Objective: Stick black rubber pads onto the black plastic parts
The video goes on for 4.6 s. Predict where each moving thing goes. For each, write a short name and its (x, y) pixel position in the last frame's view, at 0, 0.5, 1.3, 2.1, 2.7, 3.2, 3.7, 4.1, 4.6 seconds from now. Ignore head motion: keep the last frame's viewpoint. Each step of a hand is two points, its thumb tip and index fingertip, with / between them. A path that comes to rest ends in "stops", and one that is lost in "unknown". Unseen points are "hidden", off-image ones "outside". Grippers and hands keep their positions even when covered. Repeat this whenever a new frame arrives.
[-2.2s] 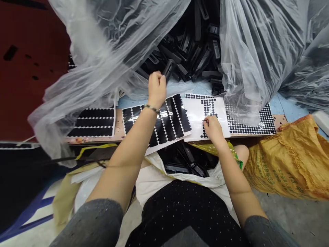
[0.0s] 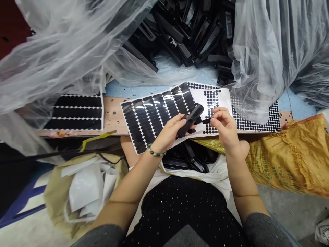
black plastic part: (190, 120) (192, 128) (193, 129) hidden hidden hidden hidden hidden hidden
black plastic part: hidden hidden hidden hidden hidden (152, 28) (180, 93) (179, 98) (176, 120)
black plastic part: hidden hidden hidden hidden hidden (169, 69) (165, 82) (162, 92) (162, 92)
black plastic part: hidden hidden hidden hidden hidden (153, 82) (144, 94) stops
sheet of black oblong rubber pads: (158, 117) (158, 117) (158, 117) (161, 115) (145, 113) stops
black oblong rubber pad: (207, 121) (199, 123) hidden hidden hidden hidden hidden hidden hidden
black oblong rubber pad: hidden hidden hidden hidden hidden hidden (191, 116) (200, 101) (191, 118)
left hand: (189, 119)/(190, 118) (191, 127)/(193, 125) (195, 132)/(194, 128) (159, 69)/(162, 63) (180, 68)/(181, 65) (154, 59)/(154, 54) (174, 99)/(175, 95) (177, 101)/(179, 99) (186, 126)/(172, 113)
right hand: (209, 117)/(210, 120) (202, 120)/(204, 124) (205, 119)/(201, 108) (187, 120)/(192, 111) (198, 119)/(198, 115) (184, 124)/(186, 125) (194, 115)/(194, 117) (203, 99)/(203, 102) (194, 116)/(196, 122)

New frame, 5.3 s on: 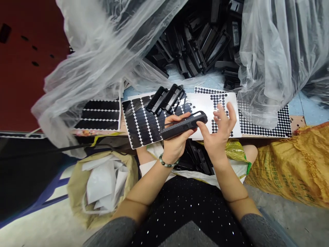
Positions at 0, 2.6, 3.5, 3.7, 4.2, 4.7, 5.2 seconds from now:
black plastic part: (173, 98) (167, 93) (190, 123) (189, 123) (184, 109) (188, 121) (189, 122)
left hand: (194, 131)/(181, 121) (170, 101)/(165, 101) (190, 127)/(190, 122) (191, 127)/(190, 122) (182, 110)/(182, 105) (187, 120)/(190, 117) (189, 123)/(193, 119)

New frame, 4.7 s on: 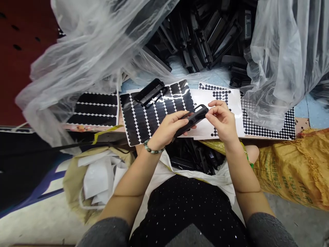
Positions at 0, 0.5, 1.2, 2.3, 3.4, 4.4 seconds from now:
black plastic part: (150, 92) (150, 92) (150, 92) (153, 89) (189, 120) (190, 122)
left hand: (191, 120)/(195, 115) (194, 123)/(197, 118) (194, 125)/(196, 119) (159, 97)/(155, 98) (187, 121)/(188, 114) (193, 122)/(195, 118)
right hand: (203, 112)/(205, 117) (204, 115)/(206, 120) (205, 115)/(206, 118) (217, 120)/(217, 121) (194, 118)/(202, 116) (201, 114)/(203, 118)

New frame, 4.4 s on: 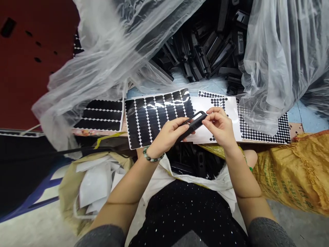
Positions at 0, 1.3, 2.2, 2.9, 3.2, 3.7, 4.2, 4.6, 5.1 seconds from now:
black plastic part: (191, 126) (196, 132) (196, 130) (199, 131) (207, 150) hidden hidden hidden hidden
black oblong rubber pad: (198, 123) (210, 126) (203, 127) hidden hidden hidden hidden hidden hidden
left hand: (193, 126)/(195, 122) (199, 136)/(198, 126) (204, 134)/(199, 130) (204, 135)/(197, 132) (200, 114)/(202, 118) (208, 65)/(207, 65) (187, 123)/(188, 123) (188, 126)/(187, 123) (186, 129)/(186, 124)
right hand: (200, 119)/(203, 123) (214, 126)/(214, 131) (206, 126)/(207, 130) (197, 128)/(199, 115) (210, 135)/(204, 131) (233, 134)/(230, 142) (216, 108)/(214, 107) (198, 123)/(201, 123) (188, 128)/(194, 129)

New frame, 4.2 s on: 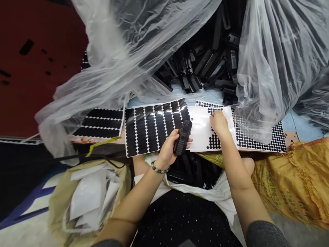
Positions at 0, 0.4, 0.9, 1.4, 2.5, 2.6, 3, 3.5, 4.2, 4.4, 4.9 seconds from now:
black plastic part: (182, 137) (182, 134) (181, 134) (179, 118) (186, 136) (186, 136) hidden hidden hidden hidden hidden
sheet of black oblong rubber pads: (157, 128) (157, 128) (157, 128) (157, 128) (157, 128) (157, 128) (157, 128) (156, 130) (153, 135) stops
black oblong rubber pad: hidden hidden hidden (186, 127) (192, 131) hidden hidden hidden hidden hidden hidden
left hand: (182, 132)/(183, 132) (183, 135)/(183, 132) (181, 138)/(181, 133) (181, 118)/(182, 116) (191, 136)/(190, 131) (192, 137)/(191, 131) (190, 103)/(192, 98) unknown
right hand: (211, 117)/(210, 116) (192, 132)/(196, 132) (183, 137)/(189, 137) (187, 126)/(190, 129) (195, 127)/(197, 114) (195, 127)/(193, 118) (201, 140)/(196, 138) (217, 125)/(214, 124) (199, 118)/(201, 119) (192, 122)/(194, 125) (192, 124)/(194, 128)

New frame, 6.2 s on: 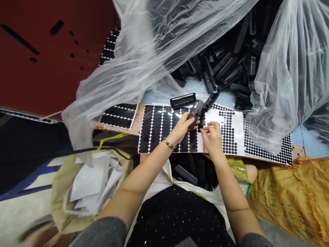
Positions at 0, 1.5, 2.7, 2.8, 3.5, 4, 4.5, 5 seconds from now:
black plastic part: (194, 115) (199, 141) hidden hidden hidden hidden hidden hidden
black plastic part: (183, 101) (183, 101) (186, 100) (184, 99) (200, 141) (200, 143) (200, 145) (202, 154)
black oblong rubber pad: hidden hidden (214, 139) (214, 138) (215, 147) (214, 149) (212, 148) hidden
left hand: (197, 117)/(194, 115) (196, 147)/(201, 137) (189, 112)/(190, 103) (184, 106)/(186, 102) (201, 149)/(196, 133) (204, 154)/(196, 137) (205, 157)/(196, 142) (202, 155)/(206, 145)
right hand: (202, 127)/(203, 131) (212, 138)/(213, 141) (217, 141)/(215, 142) (219, 142)/(216, 142) (219, 148)/(230, 136) (218, 150)/(229, 139) (216, 148)/(230, 137) (213, 152)/(214, 140)

